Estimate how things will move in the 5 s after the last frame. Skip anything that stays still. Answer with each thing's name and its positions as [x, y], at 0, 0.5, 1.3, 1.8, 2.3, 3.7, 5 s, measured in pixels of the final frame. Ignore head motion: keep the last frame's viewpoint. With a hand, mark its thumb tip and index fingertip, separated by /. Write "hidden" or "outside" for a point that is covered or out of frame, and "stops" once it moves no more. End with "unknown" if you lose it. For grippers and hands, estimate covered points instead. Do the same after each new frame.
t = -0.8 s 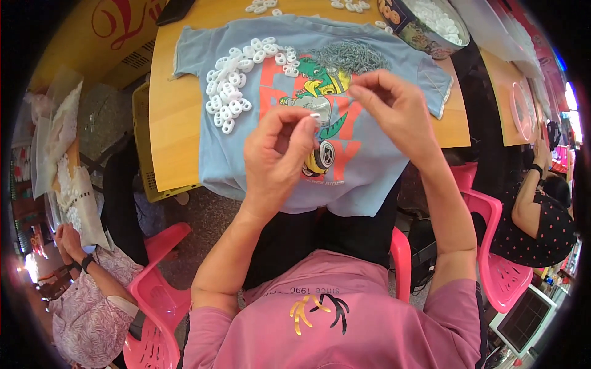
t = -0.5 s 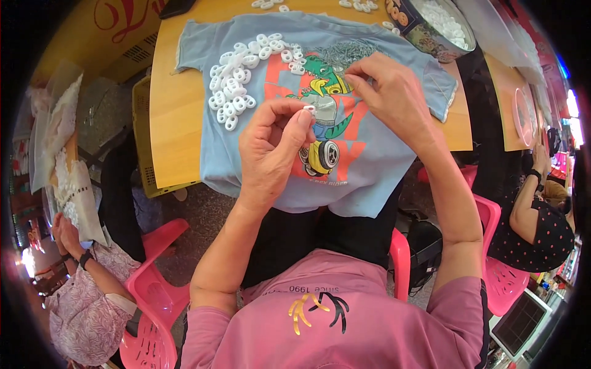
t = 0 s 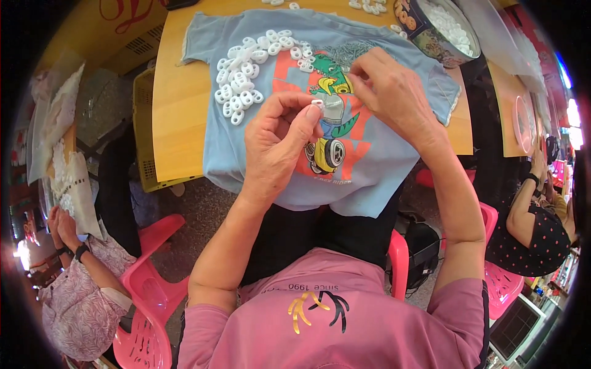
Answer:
small white plastic piece: [318, 103] [313, 97] [313, 97] [313, 97] [313, 96] [311, 102] [309, 95]
thin metal wire clip: hidden [332, 90] [321, 93] [320, 94] [320, 94] [316, 103] [315, 98]
left hand: [315, 111]/[315, 102] [311, 103]/[311, 96] [309, 101]/[310, 101] [309, 102]/[310, 102] [308, 102]/[309, 101] [308, 104]/[309, 106] [306, 99]/[308, 99]
right hand: [359, 76]/[361, 69] [344, 88]/[335, 79] [331, 92]/[324, 94] [329, 92]/[325, 96] [326, 92]/[322, 95] [323, 106]/[330, 101] [307, 46]/[313, 41]

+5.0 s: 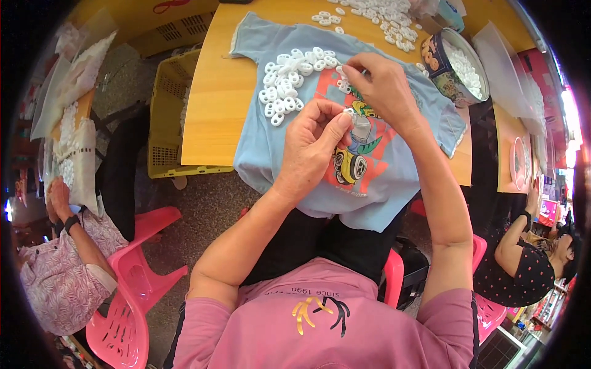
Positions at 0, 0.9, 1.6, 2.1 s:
small white plastic piece: [349, 113] [349, 127] [367, 148] [349, 117]
thin metal wire clip: [354, 116] [354, 134] [374, 152] [355, 124]
small white plastic piece: [341, 71] hidden [334, 105] [360, 103]
left hand: [347, 116]/[347, 116] [348, 131]/[348, 127] [363, 151]/[361, 149] [346, 122]/[348, 117]
right hand: [349, 69]/[353, 67] [356, 103]/[355, 97] [340, 105]/[337, 92] [369, 102]/[356, 91]

